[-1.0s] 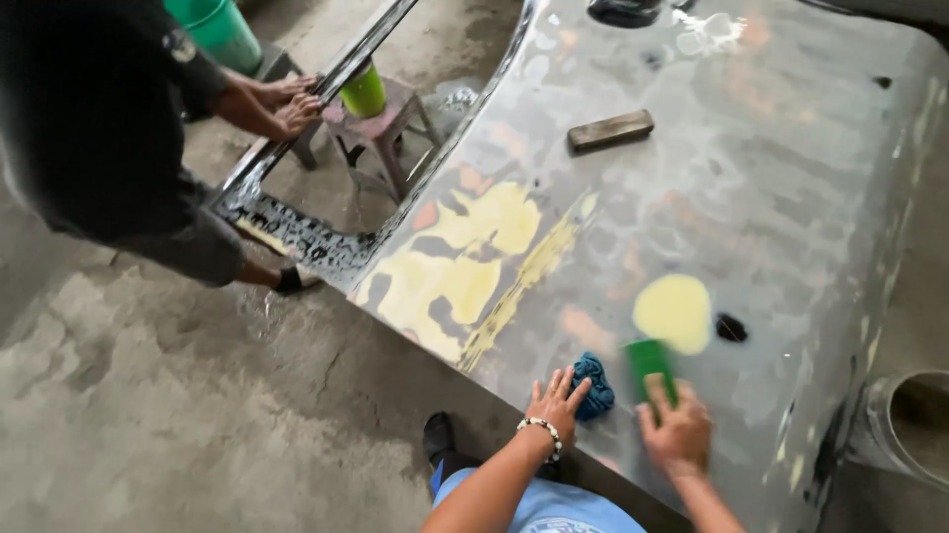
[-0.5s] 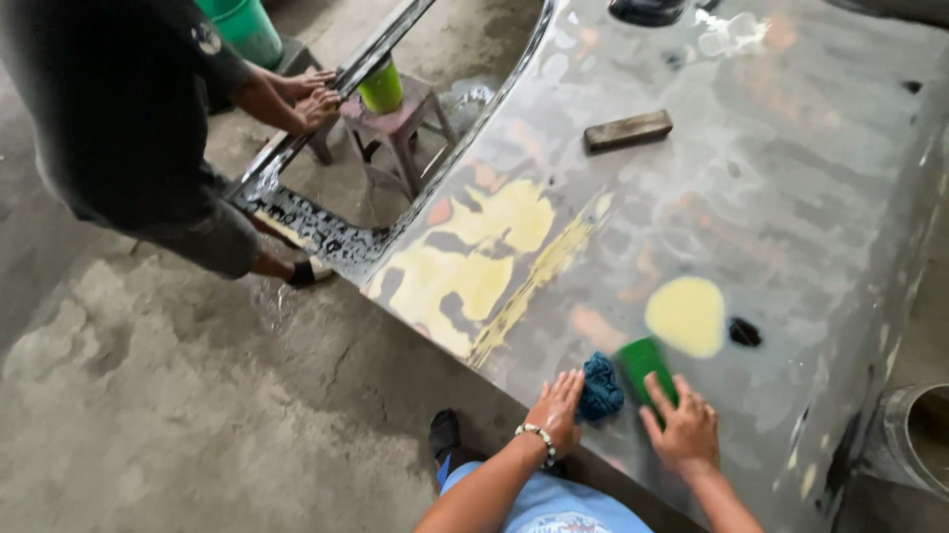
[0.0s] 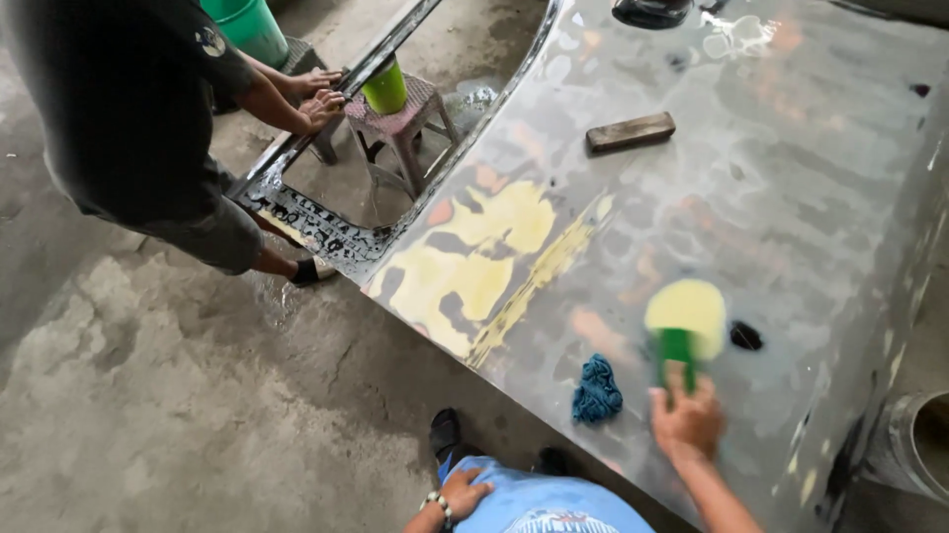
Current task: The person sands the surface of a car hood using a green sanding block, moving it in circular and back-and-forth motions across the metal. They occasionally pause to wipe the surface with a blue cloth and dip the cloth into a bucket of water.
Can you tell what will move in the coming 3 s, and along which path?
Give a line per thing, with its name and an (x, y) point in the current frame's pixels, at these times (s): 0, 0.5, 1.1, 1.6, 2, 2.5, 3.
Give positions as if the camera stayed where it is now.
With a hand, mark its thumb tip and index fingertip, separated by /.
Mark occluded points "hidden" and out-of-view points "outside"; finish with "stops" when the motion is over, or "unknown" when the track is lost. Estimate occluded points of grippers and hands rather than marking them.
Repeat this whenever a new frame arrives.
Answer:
green sanding block: (676, 363) (659, 357) (645, 343) (656, 304) (592, 251) (538, 250) (550, 233)
left hand: (490, 482)/(479, 466) (524, 432)/(521, 438) (492, 436)/(483, 423) (449, 344)/(446, 334) (497, 338)/(490, 317) (452, 301)/(458, 291) (415, 253)/(402, 259)
right hand: (667, 391)/(693, 364) (633, 393)/(641, 357) (624, 380)/(629, 348) (634, 325)/(653, 299) (578, 274)/(596, 249) (528, 274)/(537, 244) (533, 259)/(549, 233)

